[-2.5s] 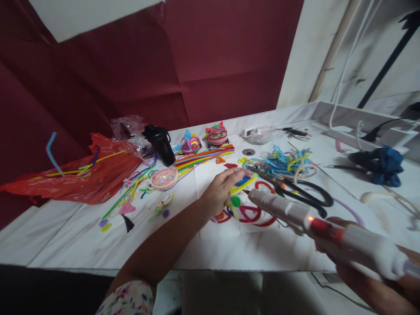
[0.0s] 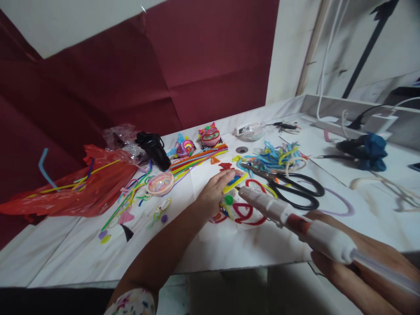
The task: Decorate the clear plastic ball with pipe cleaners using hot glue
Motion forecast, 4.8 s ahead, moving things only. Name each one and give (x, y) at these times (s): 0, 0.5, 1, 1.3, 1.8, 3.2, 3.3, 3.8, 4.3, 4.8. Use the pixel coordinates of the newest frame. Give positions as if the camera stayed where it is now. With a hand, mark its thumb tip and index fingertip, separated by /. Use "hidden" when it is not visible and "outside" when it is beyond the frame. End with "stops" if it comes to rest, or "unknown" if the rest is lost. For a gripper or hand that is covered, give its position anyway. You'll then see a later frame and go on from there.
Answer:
white hot glue gun: hidden hidden (410, 193) (354, 182) (340, 181) (343, 182) stops
clear plastic ball decorated with pipe cleaners and blue eyes: (236, 199) (236, 198) (236, 195) (239, 198) (243, 199) (247, 204) (247, 204) (247, 202) (247, 203) (250, 207)
left hand: (237, 171)/(241, 174) (236, 171)/(240, 174) (236, 170)/(239, 174) (241, 173)/(241, 176) (246, 178)/(246, 180) (252, 188)/(255, 185) (254, 189)/(255, 185) (251, 210)/(257, 183) (248, 216)/(256, 185) (248, 224)/(264, 191)

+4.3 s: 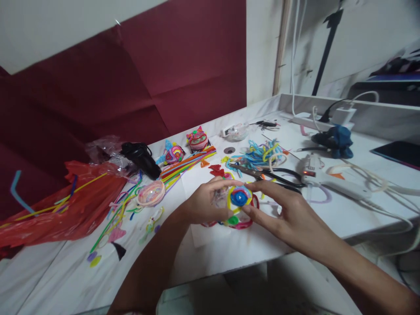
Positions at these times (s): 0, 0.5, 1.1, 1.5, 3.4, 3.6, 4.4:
clear plastic ball decorated with pipe cleaners and blue eyes: (235, 204) (237, 208) (240, 210) (243, 212) (240, 217) stops
left hand: (237, 217)/(242, 185) (237, 225)/(249, 191) (239, 224)/(249, 191) (241, 224)/(248, 193) (242, 202)/(247, 192) (244, 200)/(246, 191) (243, 203)/(243, 190)
right hand: (247, 204)/(243, 191) (258, 196)/(250, 194) (253, 196)/(252, 196) (254, 202)/(254, 196) unknown

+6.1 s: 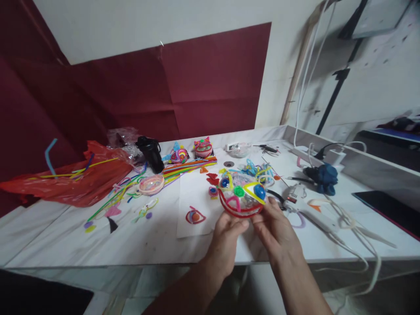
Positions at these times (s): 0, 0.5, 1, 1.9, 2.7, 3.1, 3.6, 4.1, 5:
white hot glue gun: (301, 200) (301, 200) (301, 200) (301, 200) (301, 200) (300, 198) (310, 196) (322, 215) (284, 218)
clear plastic ball decorated with pipe cleaners and blue eyes: (241, 193) (247, 196) (250, 203) (246, 203) (242, 195) (240, 196) (235, 198) (224, 175) (221, 175)
left hand: (252, 224)/(246, 210) (264, 222)/(241, 199) (226, 189)/(229, 184) (256, 205)/(247, 203) (236, 198)/(230, 198) (232, 205)/(226, 200) (230, 197)/(222, 198) (216, 168)/(207, 172) (207, 177)/(204, 177)

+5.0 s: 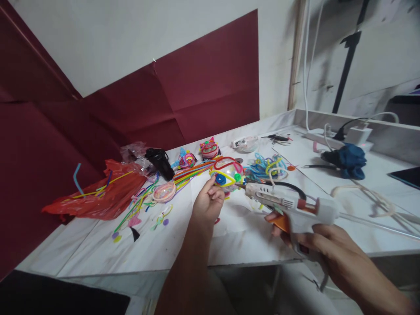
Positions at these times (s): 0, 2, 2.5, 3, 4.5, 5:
white hot glue gun: (299, 213) hidden hidden (293, 207) (266, 208) (264, 207)
clear plastic ball decorated with pipe cleaners and blue eyes: (227, 175) (232, 185) (232, 184) (232, 186) (226, 191) (226, 193)
left hand: (214, 179)/(210, 180) (244, 183)/(243, 178) (235, 177)/(241, 172) (237, 181)/(238, 178) (231, 184)/(232, 186) (230, 183)/(232, 185)

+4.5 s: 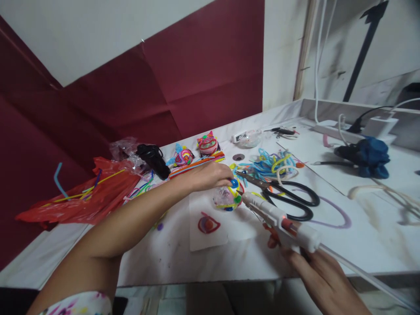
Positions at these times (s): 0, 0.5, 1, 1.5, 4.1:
white hot glue gun: (286, 227) (282, 227) (279, 226) (274, 223) (290, 216)
left hand: (233, 186)/(234, 188) (232, 185)/(234, 187) (232, 187)/(231, 188) (229, 186)/(229, 186) (222, 187)/(229, 189)

